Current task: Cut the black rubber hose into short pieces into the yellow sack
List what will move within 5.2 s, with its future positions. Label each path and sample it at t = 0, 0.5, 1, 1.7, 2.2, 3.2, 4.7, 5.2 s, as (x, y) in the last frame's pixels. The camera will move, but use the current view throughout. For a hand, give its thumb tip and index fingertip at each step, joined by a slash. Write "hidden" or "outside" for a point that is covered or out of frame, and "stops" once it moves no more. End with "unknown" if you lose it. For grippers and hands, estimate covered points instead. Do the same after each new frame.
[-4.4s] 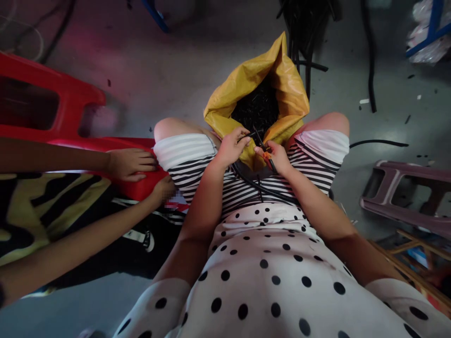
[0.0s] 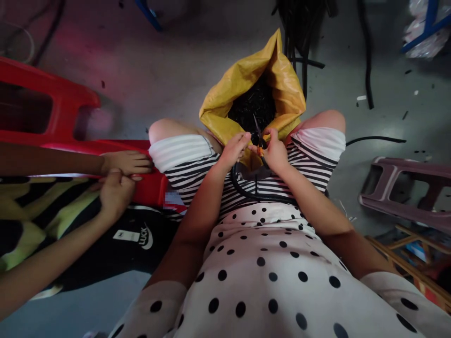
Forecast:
orange and black scissors: (260, 146) (240, 147) (233, 148) (233, 150) (236, 146) (279, 121) (266, 139) (263, 142)
black rubber hose: (243, 192) (247, 183) (245, 182) (236, 170) (246, 178) (252, 184) hidden (236, 191)
left hand: (253, 130)/(252, 139) (239, 132)/(243, 128) (227, 126)/(247, 126) (225, 124)/(246, 128) (235, 134)/(245, 128) (259, 139)/(253, 145) unknown
right hand: (251, 146)/(264, 134) (257, 161)/(255, 140) (279, 164)/(283, 162) (236, 182)/(242, 180) (237, 155)/(238, 139) (272, 124)/(287, 116) (253, 135)/(262, 137) (249, 138)/(263, 142)

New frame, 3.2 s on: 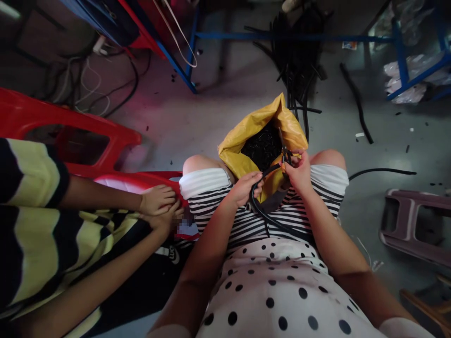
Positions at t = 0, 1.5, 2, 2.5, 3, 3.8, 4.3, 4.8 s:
orange and black scissors: (285, 158) (274, 172) (272, 174) (271, 174) (271, 173) (271, 175) (269, 180) (268, 175)
black rubber hose: (262, 215) hidden (246, 222) (248, 222) (248, 221) (248, 220) (247, 222) (245, 229)
right hand: (279, 160)/(292, 153) (263, 170)/(271, 170) (259, 172)/(271, 175) (261, 171)/(270, 174) (259, 174)/(271, 175) (261, 177)/(270, 176) (265, 180)/(265, 175) (260, 175)/(269, 168)

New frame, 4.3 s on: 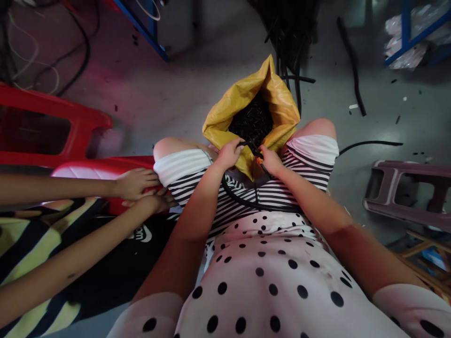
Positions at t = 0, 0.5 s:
left hand: (242, 147)/(246, 143) (251, 142)/(243, 145)

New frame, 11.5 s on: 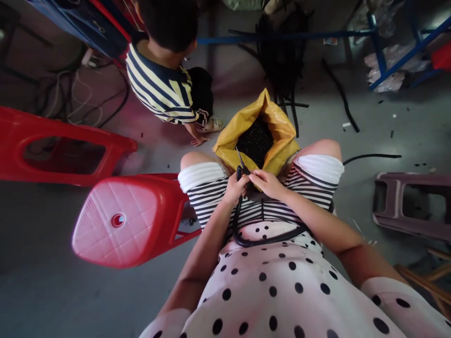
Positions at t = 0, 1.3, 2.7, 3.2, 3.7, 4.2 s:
orange and black scissors: (243, 169) hidden (261, 160) (266, 147) (259, 161) (263, 153)
black rubber hose: (248, 243) (248, 195) (249, 204) (248, 202) (249, 199) (249, 203)
left hand: (254, 174)/(245, 177) (235, 141)/(235, 142) (249, 152)/(251, 152) (246, 153)/(246, 154) (249, 155)/(251, 155) (256, 162)/(258, 160)

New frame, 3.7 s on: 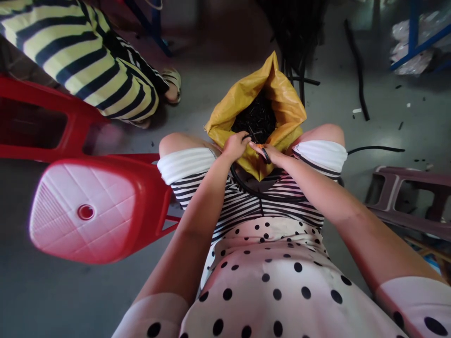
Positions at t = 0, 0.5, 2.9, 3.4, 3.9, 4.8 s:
orange and black scissors: (261, 147) (266, 139) (263, 147) (273, 132) (265, 149) (260, 151)
black rubber hose: (247, 189) (246, 193) (254, 177) (254, 186) (247, 196) (246, 199)
left hand: (249, 139)/(251, 139) (257, 148)/(259, 146) (244, 136)/(249, 133) (253, 140)/(252, 144) (238, 131)/(239, 130) (246, 141)/(249, 140)
right hand: (245, 145)/(257, 154) (248, 138)/(261, 148) (249, 145)/(265, 153) (256, 131)/(268, 136) (249, 148)/(259, 156) (246, 145)/(259, 160)

